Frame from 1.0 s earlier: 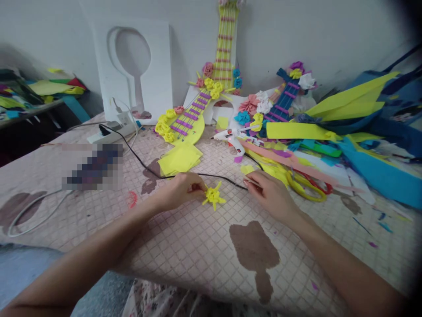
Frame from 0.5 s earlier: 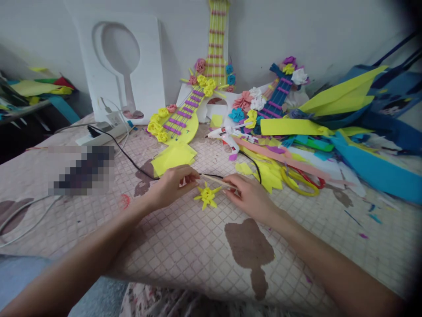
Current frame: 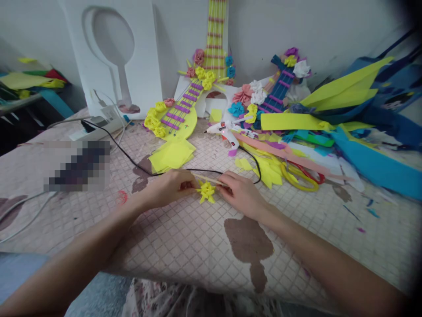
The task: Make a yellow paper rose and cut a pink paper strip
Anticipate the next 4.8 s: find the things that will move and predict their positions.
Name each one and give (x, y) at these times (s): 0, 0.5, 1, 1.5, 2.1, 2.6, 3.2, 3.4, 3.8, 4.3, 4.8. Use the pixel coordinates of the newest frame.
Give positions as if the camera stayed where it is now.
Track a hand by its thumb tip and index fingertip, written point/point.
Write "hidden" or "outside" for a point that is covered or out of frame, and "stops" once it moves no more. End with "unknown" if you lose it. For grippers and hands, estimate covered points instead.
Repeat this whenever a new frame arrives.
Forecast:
yellow paper flower with spiky petals: (206, 191) (205, 187) (205, 188) (204, 185) (210, 185) stops
thin wooden stick: (214, 181) (222, 182) (219, 185) (223, 187) (219, 193) (216, 194) (213, 192) (211, 192) (215, 191) hidden hidden
left hand: (196, 191)/(195, 191) (196, 179)/(197, 178) (203, 196)/(201, 184) (203, 191)/(202, 180) (209, 200)/(208, 194) (209, 196)/(211, 195) (208, 194)/(209, 193) (210, 193)/(210, 190) (208, 192)/(207, 191) (209, 192)/(208, 193) (210, 195)/(207, 196)
right hand: (218, 187)/(219, 190) (226, 187)/(229, 192) (222, 191)/(225, 197) (230, 189)/(227, 192) (224, 195)/(223, 197) (222, 197)/(221, 198) (216, 196)/(216, 193) (212, 197)/(214, 192) (216, 193)/(215, 193) (217, 195)/(215, 195) (215, 197)/(216, 197)

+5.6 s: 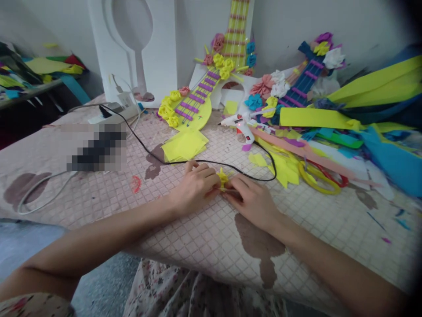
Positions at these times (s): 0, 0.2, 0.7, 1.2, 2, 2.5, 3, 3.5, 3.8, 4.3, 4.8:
right hand: (226, 193)/(228, 192) (226, 192)/(228, 192) (228, 192)/(227, 192) (227, 192)/(227, 192) (226, 192)/(225, 194) (227, 192)/(226, 193) (227, 191)/(227, 194) (226, 192)/(227, 195) (226, 193)/(226, 196) (238, 194)/(240, 198) (244, 199)/(246, 201)

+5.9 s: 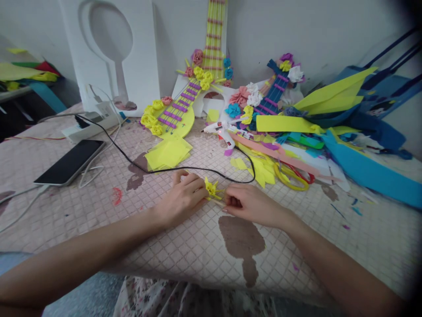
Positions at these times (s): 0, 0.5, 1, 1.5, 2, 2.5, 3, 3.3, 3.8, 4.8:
thin wooden stick: (221, 203) (221, 203) (221, 202) (221, 200) (222, 199) (222, 199) (222, 198) (222, 197) (215, 195) hidden
right hand: (225, 208)/(231, 208) (225, 208)/(229, 208) (227, 205)/(231, 208) (226, 203)/(230, 205) (225, 200)/(230, 207) (226, 200)/(227, 203) (226, 200)/(228, 204) (227, 202)/(226, 200) (215, 197)/(217, 198) (217, 196)/(218, 197)

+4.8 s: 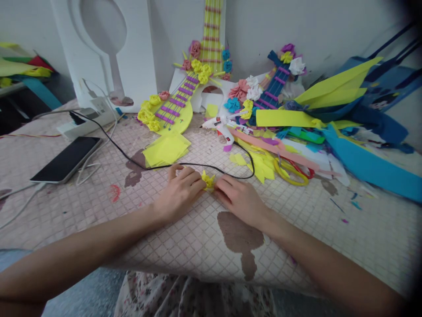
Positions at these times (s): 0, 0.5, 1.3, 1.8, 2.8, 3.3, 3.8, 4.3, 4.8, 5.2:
thin wooden stick: hidden hidden hidden (217, 188) (218, 189) (218, 188) (226, 187) (270, 147) (288, 137) (285, 151)
right hand: (215, 192)/(216, 193) (211, 188)/(208, 191) (211, 189)/(209, 191) (217, 190)/(216, 189) (219, 191)/(220, 193) (220, 191)/(221, 192) (231, 190)/(232, 193) (279, 138)/(278, 141) (283, 140)/(281, 137) (286, 156)/(281, 155)

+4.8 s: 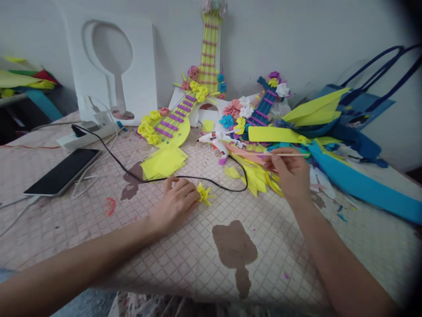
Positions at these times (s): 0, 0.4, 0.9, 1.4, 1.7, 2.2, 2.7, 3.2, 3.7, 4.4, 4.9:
yellow paper flower with spiky petals: (204, 195) (203, 193) (202, 192) (201, 191) (201, 192) (189, 195) (190, 194) (189, 194) (190, 194) stops
thin wooden stick: (275, 155) (273, 169) (264, 203) stops
white hot glue gun: (215, 140) (215, 140) (215, 140) (214, 139) (222, 130) (230, 180) (221, 199) (217, 204) (214, 205) (216, 203) (223, 195)
left hand: (200, 199)/(199, 202) (199, 197)/(198, 201) (198, 196)/(198, 200) (198, 197)/(198, 201) (198, 196)/(197, 200) (180, 199)/(185, 202) (181, 199)/(186, 202) (182, 200)/(187, 199) (185, 200)/(188, 198) (188, 200)/(187, 199) (192, 203)/(189, 194)
right hand: (271, 157)/(270, 154) (275, 172)/(270, 170) (267, 180)/(254, 175) (214, 149)/(217, 148) (221, 145)/(220, 143) (234, 191)/(237, 191) (231, 208)/(229, 208) (230, 213)/(222, 209) (225, 214)/(223, 213) (229, 211)/(231, 213) (233, 204)/(234, 206)

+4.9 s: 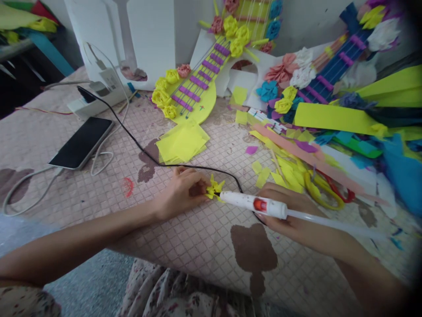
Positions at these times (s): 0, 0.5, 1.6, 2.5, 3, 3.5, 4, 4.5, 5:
yellow paper flower with spiky petals: (214, 188) (218, 187) (221, 186) (213, 181) (215, 190) (219, 195) (224, 198) (224, 197) (222, 195)
white hot glue gun: (255, 204) (264, 199) (273, 194) (245, 127) stops
left hand: (211, 198)/(210, 188) (215, 193)/(215, 185) (218, 190)/(221, 188) (212, 187)/(219, 168) (212, 196)/(224, 175) (214, 199)/(228, 179) (218, 201)/(236, 183) stops
right hand: (263, 213)/(265, 215) (264, 207)/(270, 211) (270, 207)/(266, 198) (240, 140)/(240, 137) (248, 145)/(249, 132) (275, 145)/(271, 138) (270, 178)/(264, 174) (261, 172)/(252, 160) (283, 159)/(278, 156)

